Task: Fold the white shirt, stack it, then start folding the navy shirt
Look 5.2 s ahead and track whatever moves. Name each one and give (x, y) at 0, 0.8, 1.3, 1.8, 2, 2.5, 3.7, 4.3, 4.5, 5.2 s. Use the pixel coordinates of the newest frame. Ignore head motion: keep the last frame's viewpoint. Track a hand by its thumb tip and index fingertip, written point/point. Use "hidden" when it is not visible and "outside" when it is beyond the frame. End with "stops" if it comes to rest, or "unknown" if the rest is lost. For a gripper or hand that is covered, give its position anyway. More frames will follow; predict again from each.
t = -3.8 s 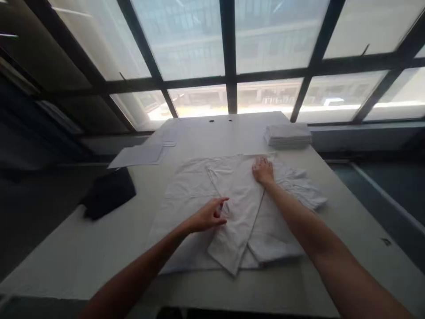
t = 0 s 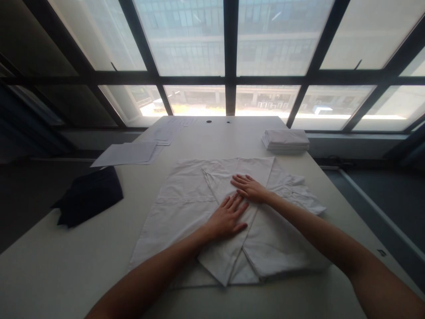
left hand: (248, 226)/(248, 204) (248, 227)/(248, 205) (248, 225)/(248, 205) (246, 221)/(245, 201) (246, 221)/(245, 201) (244, 220)/(245, 202) (243, 216)/(245, 201) (242, 216)/(244, 200) stops
right hand: (237, 191)/(231, 182) (256, 162)/(257, 156) (255, 166)/(260, 159) (257, 179)/(257, 171) (280, 174)/(283, 167) (319, 193)/(320, 188) (295, 203)/(289, 188) (303, 192)/(293, 186) (297, 186)/(291, 178) (277, 194)/(279, 182)

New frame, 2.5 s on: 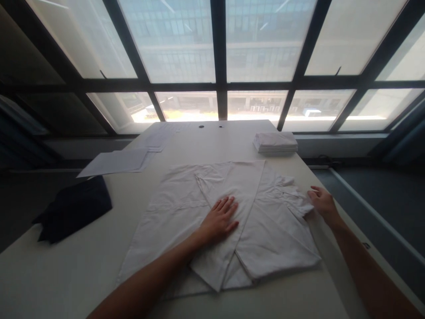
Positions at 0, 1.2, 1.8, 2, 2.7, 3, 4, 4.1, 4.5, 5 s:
left hand: (237, 223)/(238, 205) (236, 220)/(238, 204) (235, 219)/(237, 204) (235, 218)/(238, 203) (236, 216)/(239, 203) (276, 190)/(282, 185) (276, 185)/(279, 174) (277, 184)/(279, 173) (277, 177)/(275, 166) (272, 201)/(276, 188)
right hand: (309, 192)/(309, 187) (285, 203)/(279, 189) (292, 192)/(283, 187) (287, 186)/(282, 179) (268, 196)/(270, 183) (270, 205)/(271, 190) (271, 187)/(270, 176) (269, 190)/(271, 178) (268, 198)/(276, 185) (269, 200)/(270, 186)

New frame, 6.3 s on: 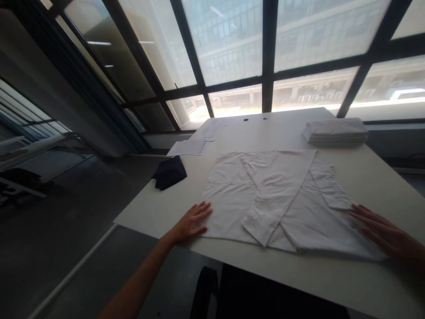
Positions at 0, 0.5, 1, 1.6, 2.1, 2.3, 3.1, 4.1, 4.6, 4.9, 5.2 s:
white shirt: (276, 197) (274, 197) (271, 194) (266, 180) (266, 180) (266, 180) (269, 179) (262, 182) (267, 180) stops
left hand: (207, 229)/(212, 211) (190, 229)/(204, 221) (198, 212)/(199, 213) (208, 181)/(206, 184) (210, 182)/(207, 185) (209, 183)/(206, 186) (265, 192)/(269, 181) (267, 193)/(271, 183) (264, 195)/(265, 181) (237, 189)/(236, 177) (215, 187)/(213, 177)
right hand: (362, 233)/(349, 214) (384, 259)/(363, 239) (378, 240)/(372, 235) (350, 189)/(349, 191) (336, 189)/(337, 189) (337, 190)/(339, 190) (277, 190)/(269, 174) (307, 190)/(314, 178) unknown

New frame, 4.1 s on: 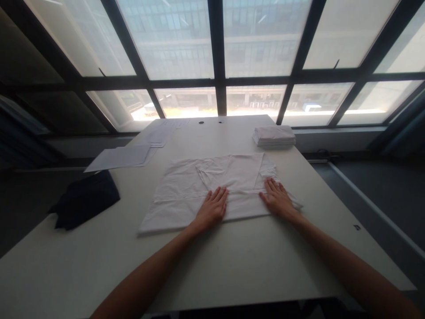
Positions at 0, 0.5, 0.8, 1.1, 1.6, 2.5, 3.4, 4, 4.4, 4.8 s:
white shirt: (220, 191) (225, 189) (226, 189) (225, 189) (226, 203) (226, 205) (227, 201) (229, 209) stops
left hand: (225, 204)/(229, 192) (223, 206)/(223, 190) (193, 205)/(192, 191) (165, 207)/(163, 195) (162, 223)/(161, 208) (182, 169)/(184, 163) (174, 163)/(176, 161) (163, 189)/(165, 187) (162, 205)/(169, 202) (163, 206)/(171, 203)

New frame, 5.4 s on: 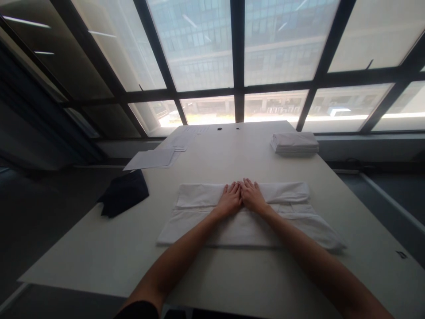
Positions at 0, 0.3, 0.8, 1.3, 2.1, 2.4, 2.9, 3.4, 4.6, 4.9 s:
left hand: (245, 197)/(244, 185) (243, 196)/(244, 184) (243, 195)/(243, 186) (243, 196)/(243, 185) (240, 197)/(238, 186) (211, 196)/(209, 186) (195, 190)/(192, 182) (266, 200)/(261, 188) (264, 202)/(262, 191) (270, 207)/(268, 196)
right hand: (243, 191)/(240, 181) (241, 189)/(241, 181) (244, 187)/(246, 180) (283, 185)/(293, 179) (267, 190)/(268, 181) (267, 191)/(268, 182) (267, 191)/(268, 182) (267, 191)/(268, 182) (309, 194)/(311, 200) (307, 197)/(309, 205)

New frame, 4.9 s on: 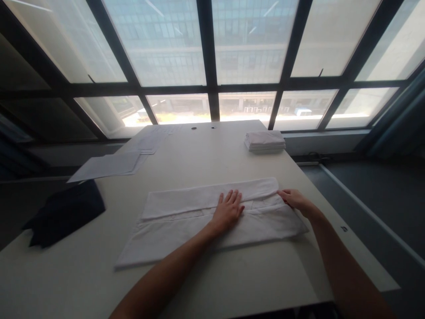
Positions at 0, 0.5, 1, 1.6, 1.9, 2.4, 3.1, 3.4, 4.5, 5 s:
white shirt: (214, 218) (216, 217) (195, 220) stops
left hand: (244, 206)/(243, 195) (242, 201)/(242, 193) (226, 184)/(231, 187) (231, 188)/(230, 187) (231, 187)/(230, 188) (232, 188)/(230, 187) (240, 201)/(244, 190) (244, 212)/(247, 196) (230, 237)/(244, 231) (230, 244)/(242, 237)
right hand: (276, 192)/(278, 199) (271, 191)/(265, 186) (230, 210)/(226, 197) (246, 243)/(235, 227) (246, 233)/(236, 220) (240, 245)/(227, 225) (232, 246)/(226, 228) (233, 194)/(232, 184) (249, 227)/(241, 208) (264, 238)/(243, 225)

